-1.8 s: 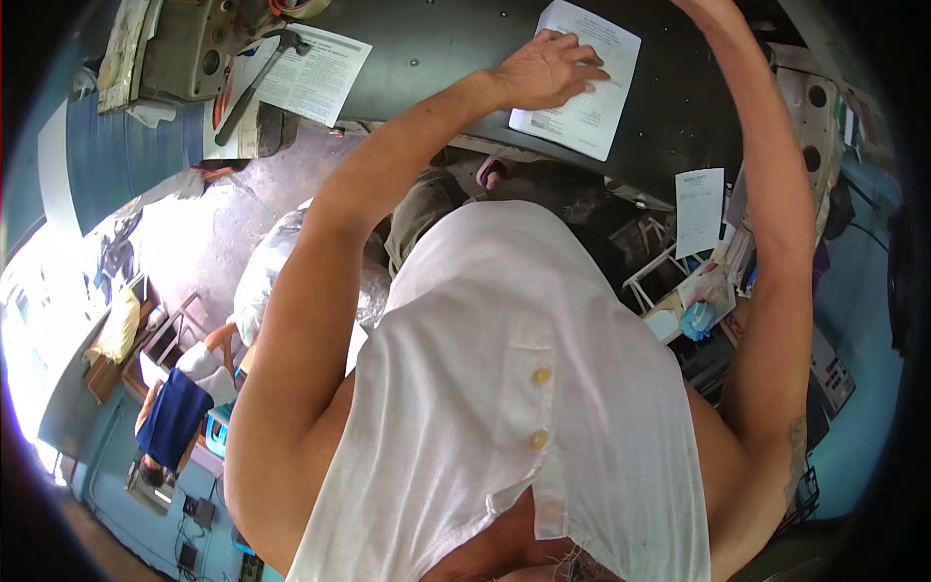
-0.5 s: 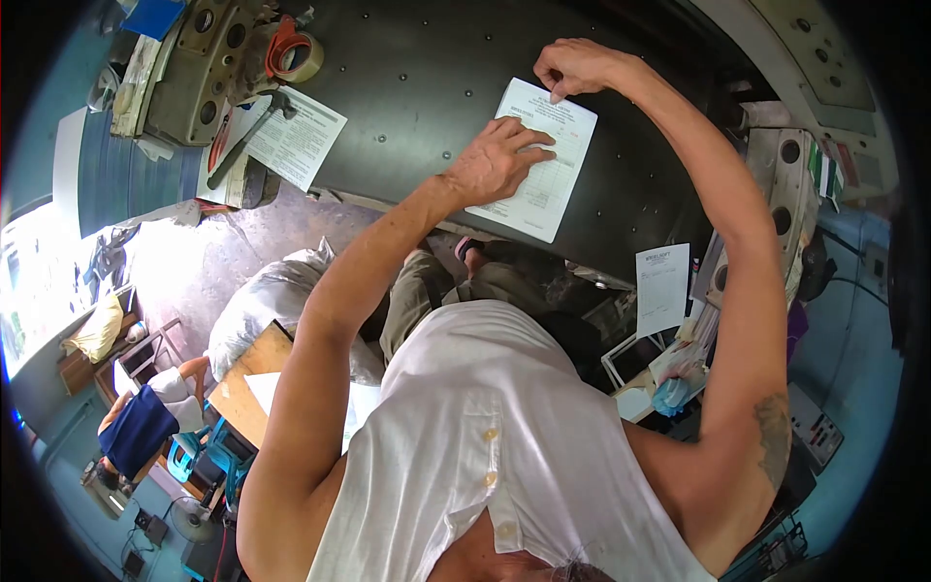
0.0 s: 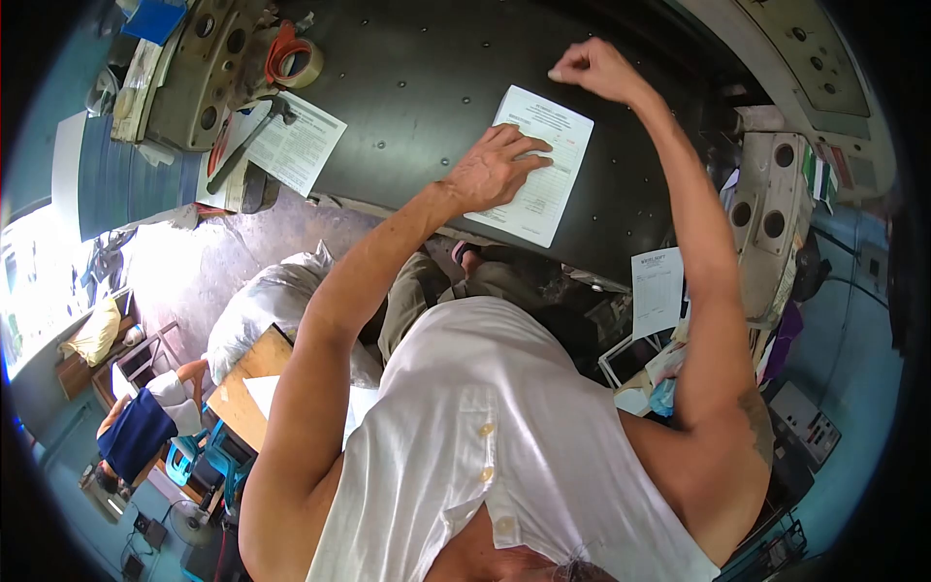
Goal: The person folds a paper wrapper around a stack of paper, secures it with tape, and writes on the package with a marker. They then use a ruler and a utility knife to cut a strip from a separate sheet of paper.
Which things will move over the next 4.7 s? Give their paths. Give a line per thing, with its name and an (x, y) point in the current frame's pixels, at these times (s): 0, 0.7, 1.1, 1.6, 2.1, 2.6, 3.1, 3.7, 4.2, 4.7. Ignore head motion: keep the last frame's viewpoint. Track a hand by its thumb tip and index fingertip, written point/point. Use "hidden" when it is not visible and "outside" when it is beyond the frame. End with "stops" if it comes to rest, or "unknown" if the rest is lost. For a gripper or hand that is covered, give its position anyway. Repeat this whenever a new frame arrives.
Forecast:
wrapped stack of printed forms: (531, 166) (526, 165) (516, 167) (511, 166) (530, 166) (528, 167) (532, 172) (533, 164) (522, 164) (524, 167)
white marker pen: hidden hidden hidden hidden hidden hidden hidden hidden (682, 280) (672, 298)
piece of clear tape: hidden hidden hidden (130, 16) (330, 105) (527, 243) (527, 246) hidden hidden hidden
left hand: (522, 174)/(545, 165) (489, 229)/(509, 203) (457, 237)/(495, 214) (451, 230)/(493, 213) (465, 217)/(496, 211) (462, 214)/(490, 218) (463, 217)/(490, 218) (473, 226)/(488, 215) (499, 233)/(521, 213) (525, 282)/(532, 253)
right hand: (554, 78)/(558, 74) (353, 43)/(351, 15) (129, 9)/(148, 3) (123, 18)/(141, 11) outside (511, 242)/(544, 237) (510, 231)/(547, 249) (508, 232)/(566, 238) (682, 302)/(687, 304) (652, 305)/(651, 297)

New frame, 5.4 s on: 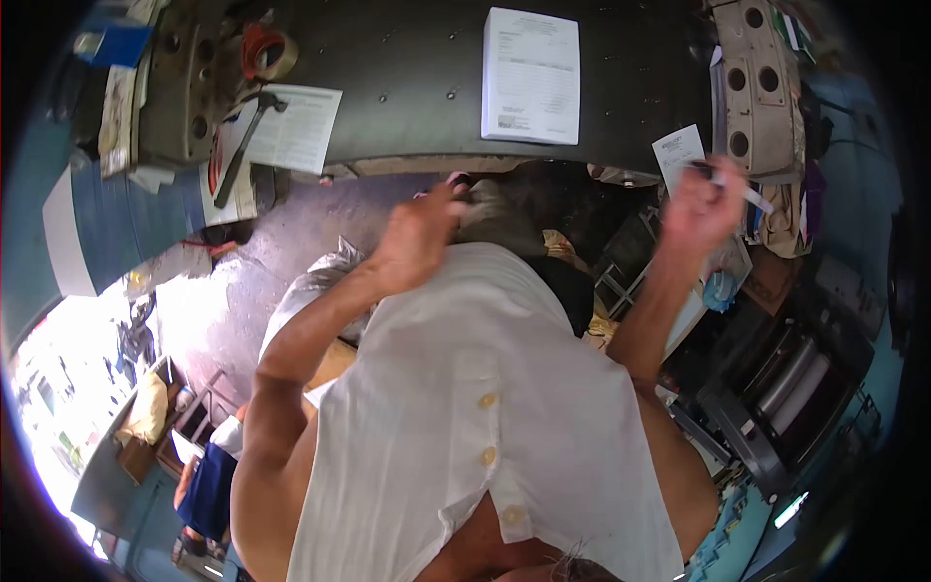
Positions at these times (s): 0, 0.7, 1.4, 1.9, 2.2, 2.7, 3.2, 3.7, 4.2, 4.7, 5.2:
white marker pen: (739, 188) (626, 58) (609, 73) (601, 75) (608, 79) (587, 72) (555, 73) (553, 73) (561, 83) (554, 66) (565, 50)
left hand: (458, 206)/(453, 212) (417, 91)/(410, 85) (416, 95)/(409, 88) (417, 93)/(409, 87) (417, 94)/(409, 88) (420, 91)/(411, 84) (416, 82)/(405, 77) stops
right hand: (714, 166)/(709, 173) (600, 44)/(602, 45) (582, 56)/(590, 55) (575, 57)/(581, 63) (583, 57)/(588, 66) (557, 75)/(559, 63) (521, 86)/(525, 78) (519, 85)/(522, 76) (529, 96)/(530, 88) (522, 77)/(526, 71) (530, 63)/(533, 58)

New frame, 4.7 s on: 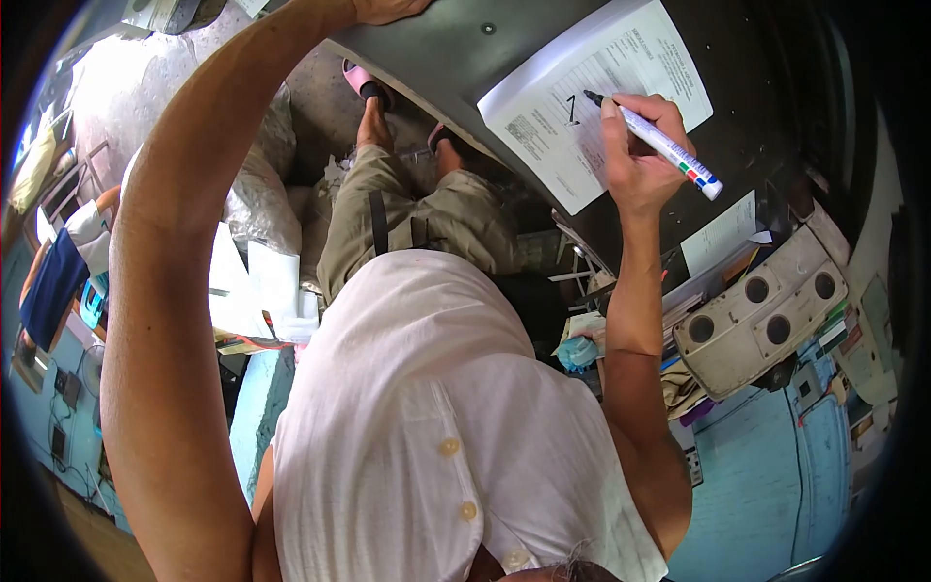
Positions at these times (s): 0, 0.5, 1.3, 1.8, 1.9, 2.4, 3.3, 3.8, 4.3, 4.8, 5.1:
white marker pen: (656, 143) (687, 144) (685, 144) (695, 140) (693, 134) (702, 130) (727, 128) (720, 150) (694, 306) (581, 398) (631, 453)
black marker cap: hidden hidden hidden hidden hidden hidden hidden outside outside (448, 225) (588, 437)
left hand: outside outside outside outside outside outside outside outside outside (441, 214)/(466, 234) (547, 411)/(600, 453)
right hand: (606, 108)/(618, 108) (634, 105)/(645, 105) (636, 107)/(643, 114) (647, 99)/(657, 110) (650, 97)/(659, 108) (662, 90)/(670, 104) (693, 84)/(696, 96) (695, 107)/(699, 118) (683, 275)/(698, 249) (504, 361)/(516, 339) (622, 446)/(610, 416)

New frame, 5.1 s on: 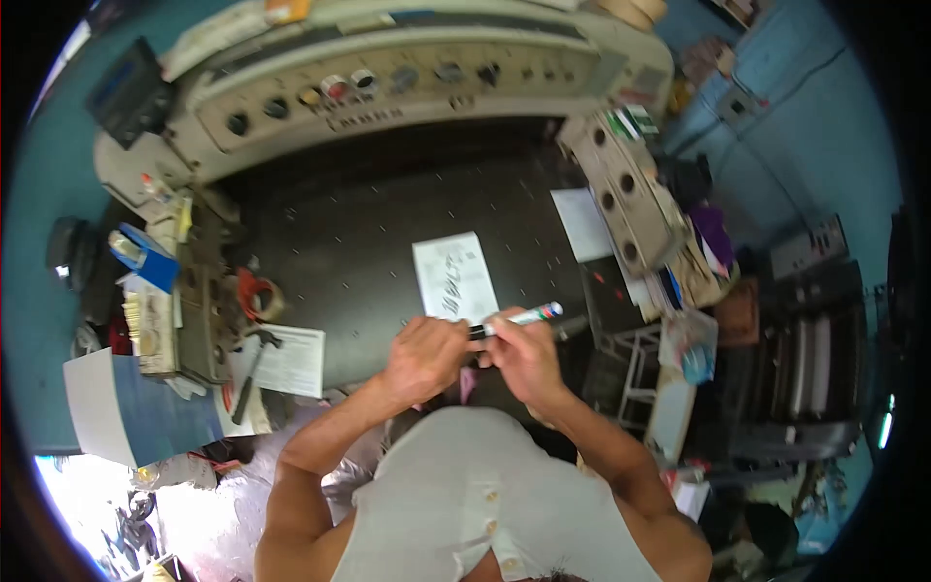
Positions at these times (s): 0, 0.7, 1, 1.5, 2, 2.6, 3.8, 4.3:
wrapped stack of printed forms: (454, 279) (454, 279) (454, 279) (460, 291) (469, 317) (589, 418) (698, 507) (716, 502)
left hand: (470, 344)/(465, 326) (429, 3)/outside (465, 21)/(455, 4) (438, 241)/(428, 248) (431, 297)/(424, 293) (540, 390)/(539, 374) (568, 430)/(558, 410) (545, 385)/(540, 365)
right hand: (497, 321)/(490, 325) (588, 321)/(593, 316) (562, 318)/(567, 316) (471, 328)/(473, 351) (469, 348)/(464, 344) (578, 446)/(570, 435) (676, 532)/(689, 527) (686, 424)/(695, 421)

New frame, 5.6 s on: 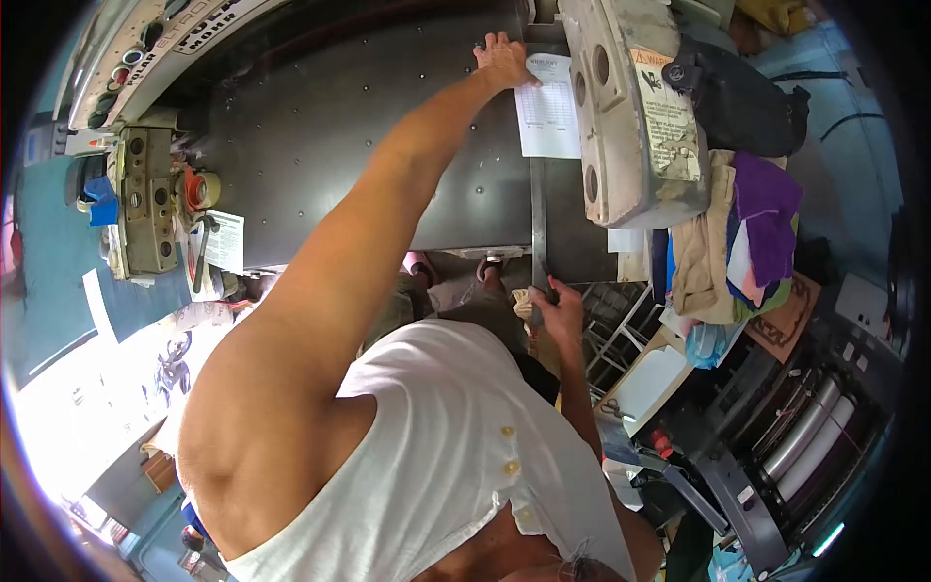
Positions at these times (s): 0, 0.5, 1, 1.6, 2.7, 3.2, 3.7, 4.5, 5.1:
printed paper sheet: (548, 108) (345, 106) (302, 178) (300, 182) (311, 179) stops
steel ruler: (538, 218) (500, 220) (352, 216) (318, 218) (319, 224) (312, 223) (308, 225) (299, 226) (298, 225)
utility knife: (553, 291) (541, 353) (425, 282) (373, 250) (370, 254) (369, 255) (368, 255) (370, 254) (362, 239)
left hand: (536, 88)/(520, 54) (321, 144)/(320, 145) (315, 214)/(329, 219) (306, 178)/(306, 162) (339, 202)/(325, 148) stops
right hand: (531, 290)/(546, 280) (518, 347)/(533, 339) (402, 284)/(413, 290) (356, 261)/(362, 269) (351, 263)/(360, 271) (350, 263)/(362, 269) (352, 263)/(361, 273) (351, 263)/(364, 272) (346, 250)/(358, 248)

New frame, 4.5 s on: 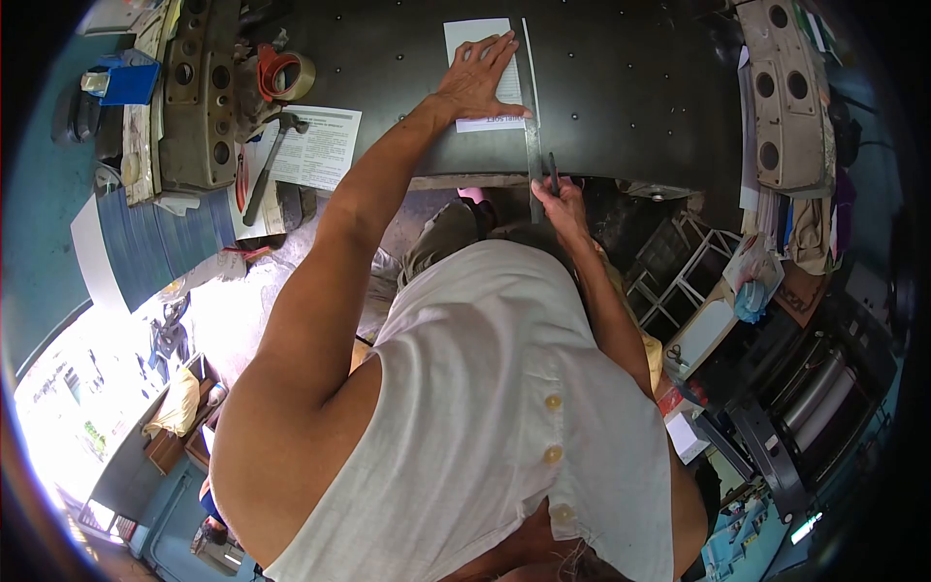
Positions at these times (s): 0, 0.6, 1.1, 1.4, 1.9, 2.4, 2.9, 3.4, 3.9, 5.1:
printed paper sheet: (486, 74) (486, 75) (488, 74) (488, 74) (488, 75) (488, 76) (495, 74) (495, 73) (505, 92) (440, 70)
steel ruler: (531, 121) (526, 118) (525, 118) (515, 116) (520, 123) (524, 126) (549, 129) (623, 127) (623, 127) (696, 126)
utility knife: (553, 175) (572, 155) (545, 45) (528, 38) (529, 48) (562, 163) (571, 185) (622, 167) (561, 106) (692, 166)
left hand: (525, 118)/(513, 44) (526, 116)/(514, 43) (522, 117)/(518, 38) (524, 117)/(514, 35) (524, 116)/(515, 36) (522, 116)/(517, 36) (509, 131)/(487, 52) (495, 80)/(435, 50) (486, 83)/(475, 70) (581, 121)/(554, 82)
right hand: (532, 183)/(539, 195) (558, 164)/(562, 164) (543, 47)/(548, 42) (530, 52)/(538, 55) (529, 68)/(538, 69) (560, 182)/(572, 182) (551, 186)/(565, 187) (614, 168)/(628, 167) (548, 118)/(567, 107) (666, 171)/(659, 157)

